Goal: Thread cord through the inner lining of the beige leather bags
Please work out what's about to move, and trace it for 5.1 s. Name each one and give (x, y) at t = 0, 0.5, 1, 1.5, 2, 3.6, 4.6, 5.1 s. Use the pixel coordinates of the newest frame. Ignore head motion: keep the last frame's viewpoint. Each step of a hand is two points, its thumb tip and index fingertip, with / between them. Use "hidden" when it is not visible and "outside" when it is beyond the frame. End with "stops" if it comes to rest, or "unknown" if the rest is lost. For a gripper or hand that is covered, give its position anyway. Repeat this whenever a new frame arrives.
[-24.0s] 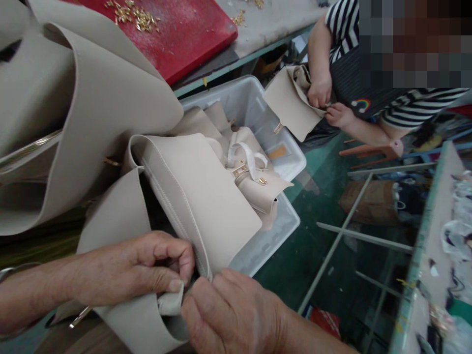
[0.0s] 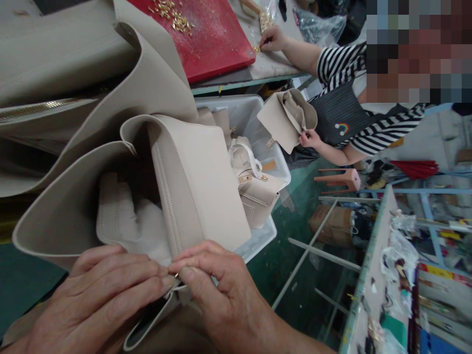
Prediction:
beige leather bag with flap and inner lining: (147, 202) (149, 198) (150, 195) (158, 198) (168, 207) (165, 233) (169, 214) (170, 212)
right hand: (180, 270)/(154, 282) (180, 282)/(165, 273) (188, 281)/(172, 267) (177, 307)/(187, 267) (184, 305)/(199, 262) (242, 281)/(235, 264) (215, 274)/(213, 256) (230, 255)/(219, 247)

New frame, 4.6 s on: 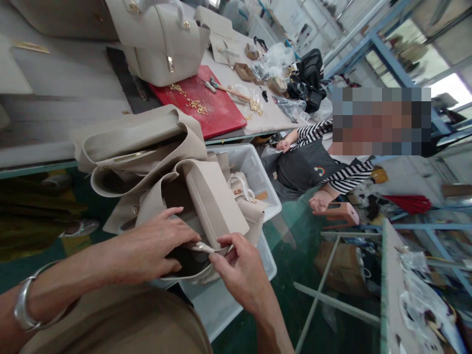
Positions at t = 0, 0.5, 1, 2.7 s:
beige leather bag with flap and inner lining: (188, 216) (188, 216) (183, 219) (124, 251)
left hand: (179, 259)/(195, 253) (191, 237)/(193, 245) (170, 238)/(166, 238) (159, 241)/(182, 242)
right hand: (215, 257)/(214, 247) (225, 244)/(218, 241) (195, 238)/(193, 237) (216, 260)/(194, 228)

